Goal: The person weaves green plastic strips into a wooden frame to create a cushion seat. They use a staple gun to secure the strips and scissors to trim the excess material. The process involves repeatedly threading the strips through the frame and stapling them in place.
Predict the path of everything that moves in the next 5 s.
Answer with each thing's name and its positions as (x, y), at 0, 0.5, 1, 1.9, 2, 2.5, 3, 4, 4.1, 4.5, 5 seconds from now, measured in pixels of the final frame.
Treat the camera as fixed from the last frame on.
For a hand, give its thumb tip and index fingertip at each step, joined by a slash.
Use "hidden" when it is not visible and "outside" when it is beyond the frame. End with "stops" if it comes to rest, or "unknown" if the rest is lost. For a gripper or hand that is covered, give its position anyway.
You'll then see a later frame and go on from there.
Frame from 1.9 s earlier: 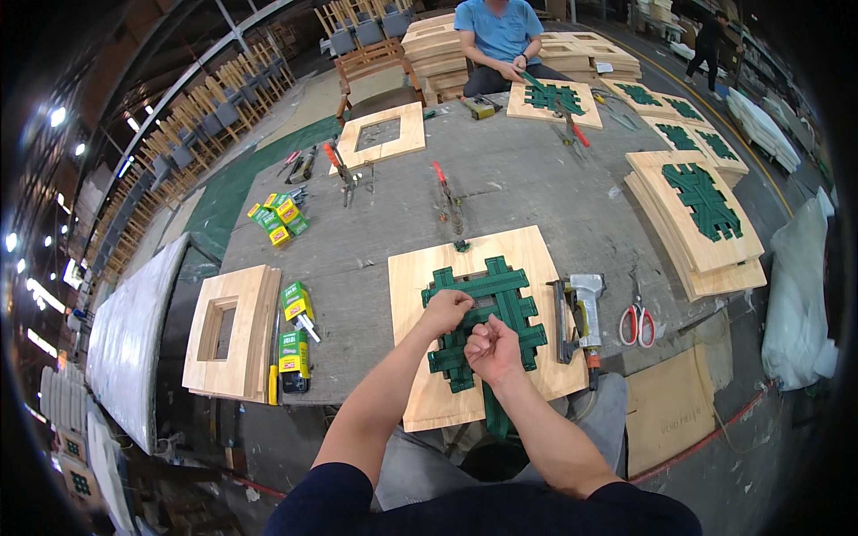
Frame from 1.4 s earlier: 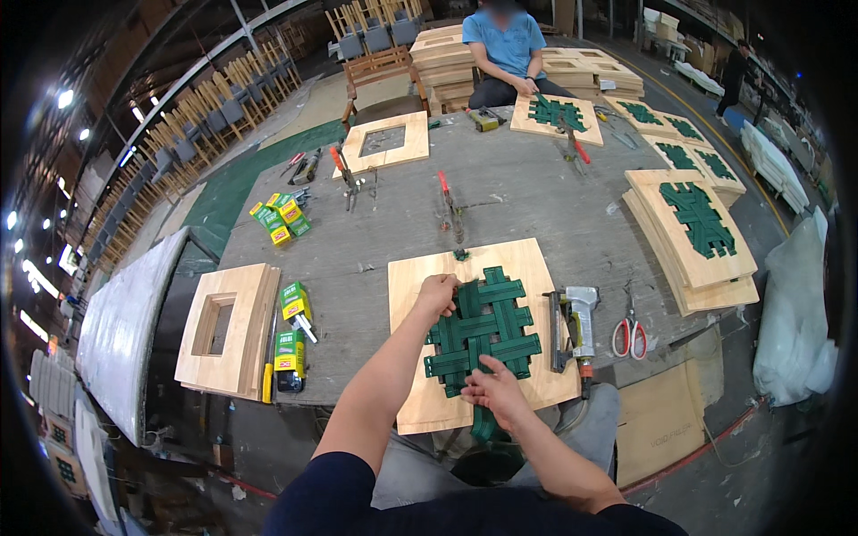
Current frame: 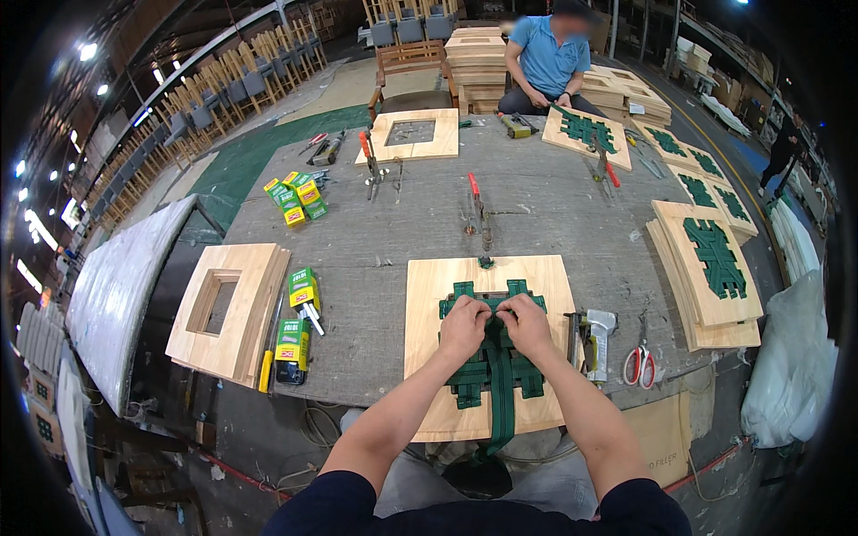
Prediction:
silver pneumatic staple gun: (595, 342) (595, 342) (595, 342) (600, 337) (606, 329) (514, 298) (509, 297) (500, 298) (500, 299) (504, 296) (525, 302)
left hand: (486, 312)/(485, 309) (493, 314)/(489, 295) (505, 312)/(495, 286) unknown
right hand: (500, 312)/(501, 309) (495, 285)/(497, 284) (503, 275)/(506, 274) (596, 332)/(602, 329) (600, 316)/(607, 314) (501, 275)/(508, 279) (497, 276)/(504, 281) (487, 280)/(493, 285) (486, 282)/(493, 287) (491, 283)/(499, 287) (518, 277)/(523, 281)

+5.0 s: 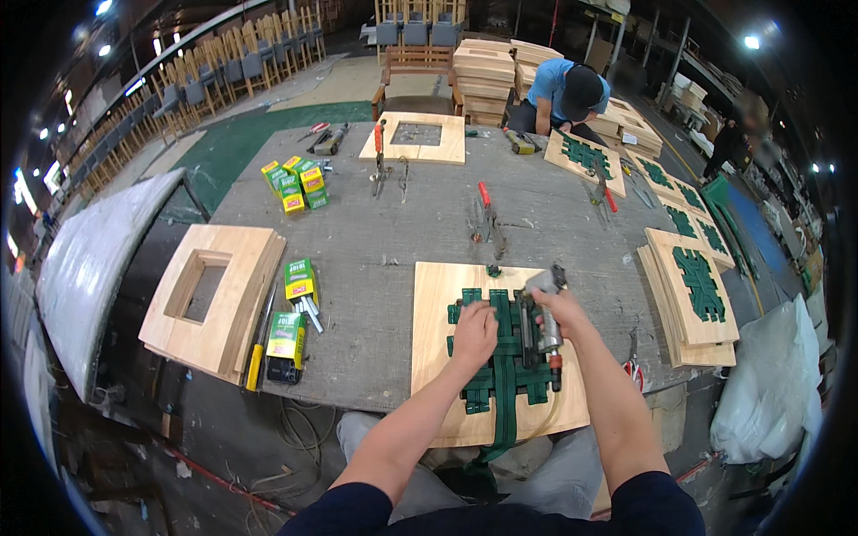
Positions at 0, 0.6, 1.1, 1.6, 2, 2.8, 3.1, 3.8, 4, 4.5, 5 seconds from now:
long green webbing strap: (505, 409) (494, 420) (509, 440) (501, 446) (506, 422) (506, 438) (510, 443) (511, 431) stops
silver pneumatic staple gun: (542, 315) (593, 342) (605, 350) stops
left hand: (494, 319)/(495, 316) (492, 451)/(487, 437) (504, 481)/(507, 486) (486, 470)/(490, 454) (490, 431)/(518, 394) (487, 437)/(516, 414) (489, 437)/(516, 416) (501, 479)/(518, 462) (493, 459)/(489, 451) (509, 440)/(499, 439) (513, 442)/(510, 421)
right hand: (533, 291)/(535, 296) (592, 330)/(593, 341) (527, 410)/(505, 424) (506, 396)/(495, 404) (501, 418)/(492, 427) (505, 443)/(496, 454) (508, 449)/(499, 462) (499, 446)/(493, 456) (497, 445)/(492, 457) (496, 449)/(492, 453) (606, 366)/(606, 367)

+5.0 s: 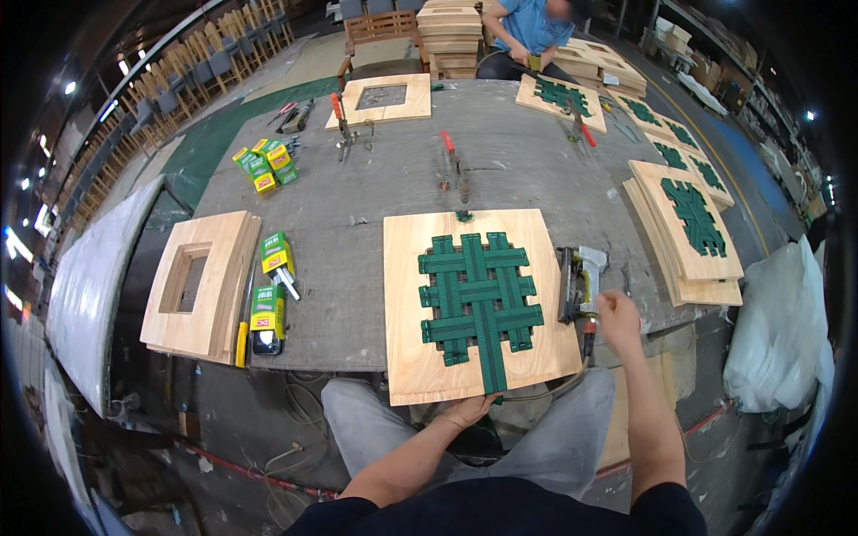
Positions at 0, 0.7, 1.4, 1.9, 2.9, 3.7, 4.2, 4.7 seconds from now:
long green webbing strap: (493, 373) (498, 372) (501, 372) (499, 372) (458, 396) (460, 390) stops
silver pneumatic staple gun: (585, 281) (616, 287) (521, 380) (511, 381) (530, 383) (519, 378) (508, 377) (534, 372)
left hand: (501, 390)/(496, 368) (504, 387)/(496, 364) (503, 387)/(501, 369) (504, 387)/(499, 370) (476, 332)/(484, 340) (483, 313)/(491, 324) (485, 311)/(492, 322) (481, 312)/(486, 325)
right hand: (588, 300)/(590, 301) (611, 268)/(618, 275) (505, 376)/(509, 366) (494, 381)/(498, 375) (513, 374)/(518, 364) (500, 373)/(508, 367) (491, 376)/(500, 361) (525, 358)/(527, 358)

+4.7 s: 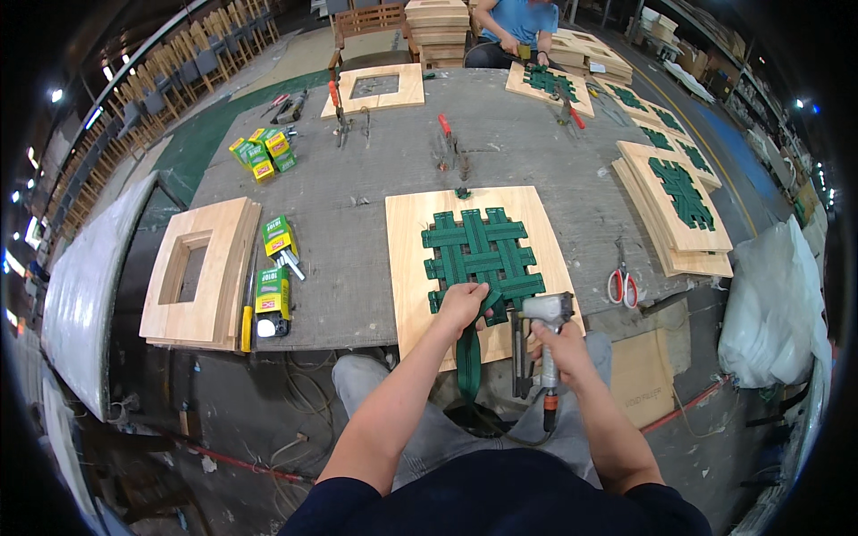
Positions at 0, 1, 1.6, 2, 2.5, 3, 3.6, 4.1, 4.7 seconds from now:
wooden seat frame with green webbing: (480, 272) (480, 272) (480, 272) (480, 272) (480, 272) (480, 272) (480, 272) (480, 272) (460, 273)
long green webbing strap: (468, 360) (481, 402) (472, 367) (475, 353) (471, 353) (467, 356) (473, 358) (470, 407) (435, 398)
silver pneumatic staple gun: (543, 336) (582, 264) (582, 264) (582, 264) (582, 264) (582, 264) (582, 264) (582, 264) (588, 254)
red and white scissors: (622, 280) (631, 276) (629, 272) (562, 321) (551, 324) (547, 326) (540, 323) (617, 260) (624, 271)
left hand: (487, 284)/(492, 297) (515, 327)/(506, 320) (489, 300)/(490, 309) (484, 280)/(489, 295) (482, 285)/(488, 300) (477, 288)/(483, 303) (489, 306)/(493, 321) (456, 372)/(468, 377) (397, 350)/(415, 360)
right hand: (532, 325)/(534, 327) (624, 271)/(633, 272) (616, 285)/(623, 253) (560, 332)/(562, 308) (542, 329)/(541, 311) (539, 331)/(538, 311) (532, 333)/(526, 313) (606, 266)/(615, 258) (583, 257)/(596, 244)

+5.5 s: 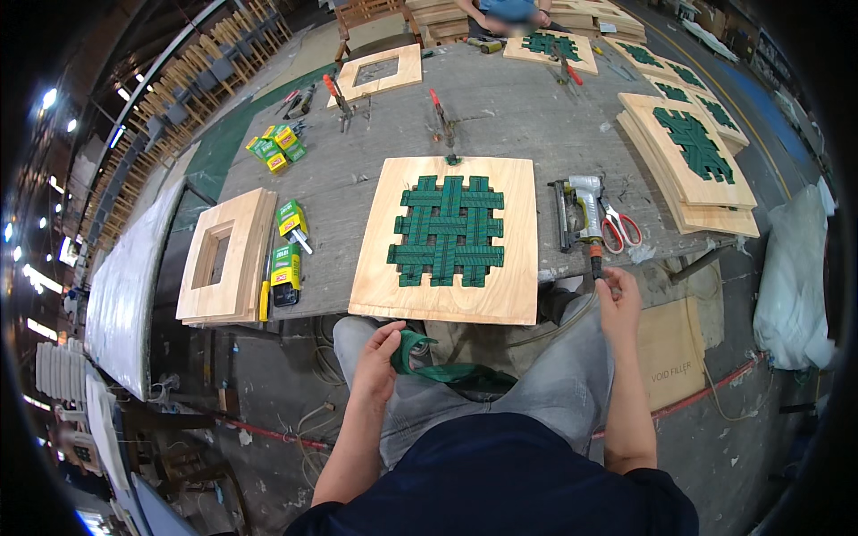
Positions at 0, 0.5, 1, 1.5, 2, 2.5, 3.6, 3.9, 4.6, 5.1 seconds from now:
long green webbing strap: (413, 359) (394, 347) (451, 331) (465, 300) (504, 278) (467, 257) (444, 230) (439, 227) (490, 289) (495, 289)
left hand: (396, 331)/(403, 324) (371, 324)/(374, 308) (433, 317)/(434, 295) (423, 259)/(404, 223) (454, 233)/(446, 231) (458, 244)/(451, 241) (438, 218)/(441, 214) (438, 214)/(438, 215) (407, 167)/(411, 169) (434, 196)/(421, 186)
right hand: (600, 282)/(605, 270) (579, 310)/(579, 300) (448, 373)/(442, 349) (492, 357)/(493, 352) (546, 311)/(552, 291) (458, 250)/(449, 248) (458, 209)/(457, 230) (452, 208)/(444, 227) (530, 303)/(537, 297) (520, 331)/(529, 324)

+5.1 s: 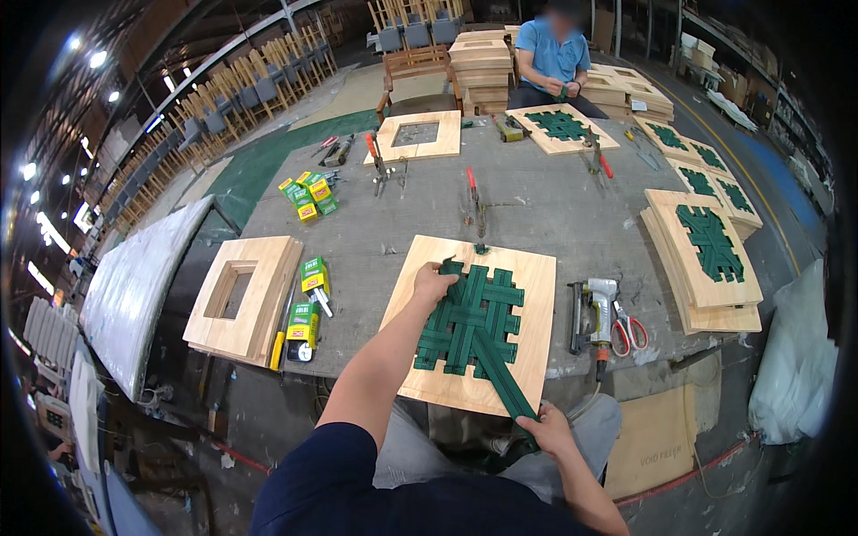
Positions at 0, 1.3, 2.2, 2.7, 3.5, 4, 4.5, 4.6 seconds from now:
long green webbing strap: (501, 379) (502, 375) (492, 367) (494, 363) (498, 367) (503, 373) stops
silver pneumatic staple gun: (595, 312) (595, 312) (595, 312) (595, 312) (595, 312) (592, 313) (577, 267) (556, 256)
left hand: (456, 282)/(444, 268) (437, 264)/(437, 276) (448, 293)/(441, 285) (433, 267)/(428, 272) (440, 285)/(434, 267) (434, 286)/(430, 270) unknown
right hand: (519, 419)/(528, 414) (547, 384)/(551, 381) (457, 286)/(457, 281) (441, 260)/(445, 260) (449, 253)/(451, 255) (592, 310)/(610, 314) (572, 249)/(583, 242) (549, 242)/(560, 236)

